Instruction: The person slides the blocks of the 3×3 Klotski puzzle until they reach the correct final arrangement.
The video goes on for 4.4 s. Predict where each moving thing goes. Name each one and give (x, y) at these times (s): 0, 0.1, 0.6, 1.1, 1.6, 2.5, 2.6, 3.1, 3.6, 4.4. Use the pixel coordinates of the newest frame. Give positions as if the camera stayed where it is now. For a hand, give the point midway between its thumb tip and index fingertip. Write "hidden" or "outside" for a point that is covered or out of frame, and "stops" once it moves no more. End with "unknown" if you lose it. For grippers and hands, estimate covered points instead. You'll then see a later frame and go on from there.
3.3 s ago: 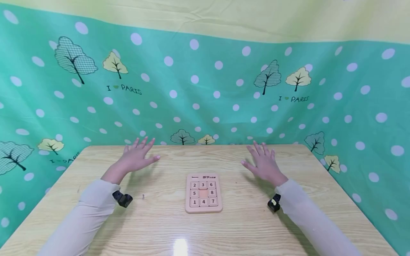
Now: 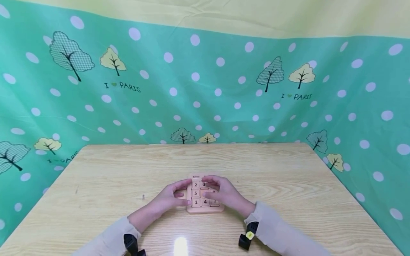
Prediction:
wooden number tile 5: (195, 193) (195, 193) (195, 193) (196, 193) (196, 194) (196, 193) (196, 193) (203, 193) (204, 193) hidden
right hand: (200, 188) (198, 189) (192, 194) (189, 193) (188, 193) (189, 193) (189, 193) (196, 193) (197, 192) (196, 186)

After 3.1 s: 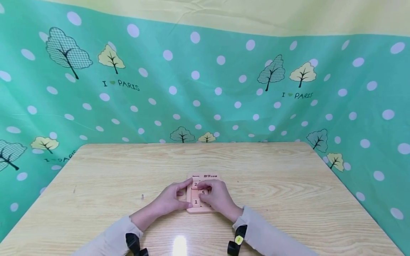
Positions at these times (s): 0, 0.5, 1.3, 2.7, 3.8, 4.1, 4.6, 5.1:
wooden number tile 2: (195, 184) (195, 184) (195, 184) (195, 193) stops
wooden number tile 3: (204, 185) (204, 185) (204, 185) hidden (204, 184) (201, 185) (195, 185) (195, 185)
right hand: (195, 193) (197, 192) (196, 185) (197, 190) (205, 185) (202, 185) (196, 185) (201, 184)

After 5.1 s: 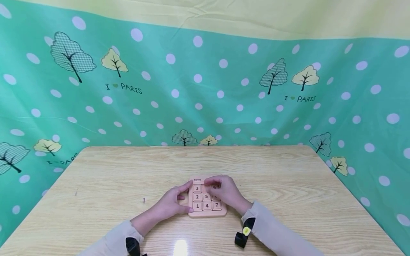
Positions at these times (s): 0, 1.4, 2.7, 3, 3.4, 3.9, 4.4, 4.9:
wooden number tile 6: (214, 187) (213, 188) (206, 188) stops
wooden number tile 8: hidden (216, 196) (216, 196) (216, 196) (216, 194) (215, 190) stops
right hand: (203, 187) (215, 187) (213, 194) (213, 195) (213, 195) (212, 191) (212, 189) (214, 199)

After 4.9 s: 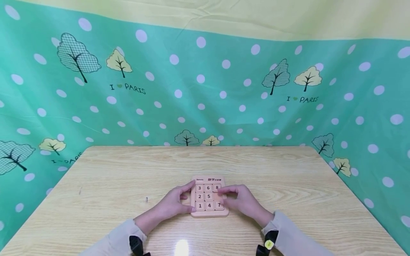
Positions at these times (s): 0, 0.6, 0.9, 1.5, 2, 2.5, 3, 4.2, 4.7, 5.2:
wooden number tile 7: (219, 205) (219, 205) (219, 205) (218, 199) (218, 196) (217, 197) hidden hidden hidden hidden
wooden number tile 4: (209, 206) (209, 206) (209, 206) (209, 206) (209, 206) (209, 206) (209, 205) (213, 205) (218, 205) (218, 205)
right hand: (216, 198) (216, 206) (216, 206) (215, 200) (215, 198) (209, 202) (203, 207) (205, 207) (211, 207) (204, 207)

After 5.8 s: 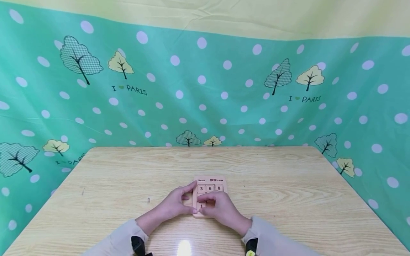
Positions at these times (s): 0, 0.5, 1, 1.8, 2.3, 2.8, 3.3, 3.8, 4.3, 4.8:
wooden number tile 2: (201, 197) (201, 197) (201, 197) (201, 197) (201, 197) (201, 197) (201, 204) stops
wooden number tile 1: (201, 206) (202, 207) (202, 206) (209, 206) stops
right hand: (195, 208) (194, 208) (194, 209) (201, 208) (203, 206) (202, 198) (202, 205) (202, 208) (204, 193) (202, 189)

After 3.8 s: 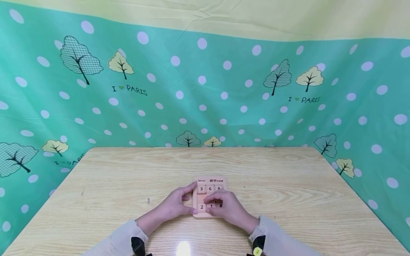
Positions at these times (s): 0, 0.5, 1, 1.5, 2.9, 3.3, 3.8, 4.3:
right hand: (202, 209) (203, 194) (202, 189) (202, 189) (204, 196) (211, 190) stops

